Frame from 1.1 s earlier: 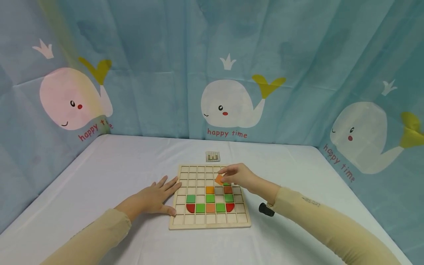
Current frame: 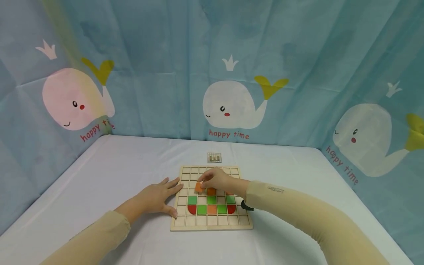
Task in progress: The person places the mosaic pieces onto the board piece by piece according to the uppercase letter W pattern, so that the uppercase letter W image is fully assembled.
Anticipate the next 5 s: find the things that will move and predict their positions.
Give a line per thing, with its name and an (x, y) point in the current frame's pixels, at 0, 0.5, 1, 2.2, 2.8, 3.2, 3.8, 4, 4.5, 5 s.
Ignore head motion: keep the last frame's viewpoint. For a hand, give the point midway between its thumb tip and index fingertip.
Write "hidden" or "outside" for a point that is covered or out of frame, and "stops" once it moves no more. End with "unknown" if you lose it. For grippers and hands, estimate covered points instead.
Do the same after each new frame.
green square tile: hidden hidden hidden (291, 200) (291, 200) (291, 200) (292, 202) (293, 202) (292, 200) (287, 193)
right hand: (194, 186) (188, 188) (187, 190) (239, 169) (268, 173) (280, 191) (290, 205) (291, 206) (290, 205) (285, 197)

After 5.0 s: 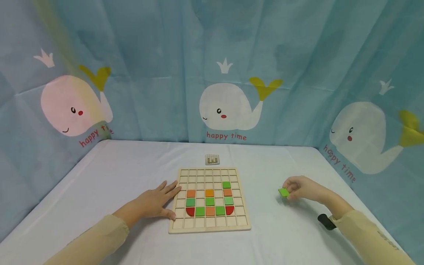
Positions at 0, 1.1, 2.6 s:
green square tile: (284, 192) (252, 182) hidden
right hand: (282, 196) (248, 181) unknown

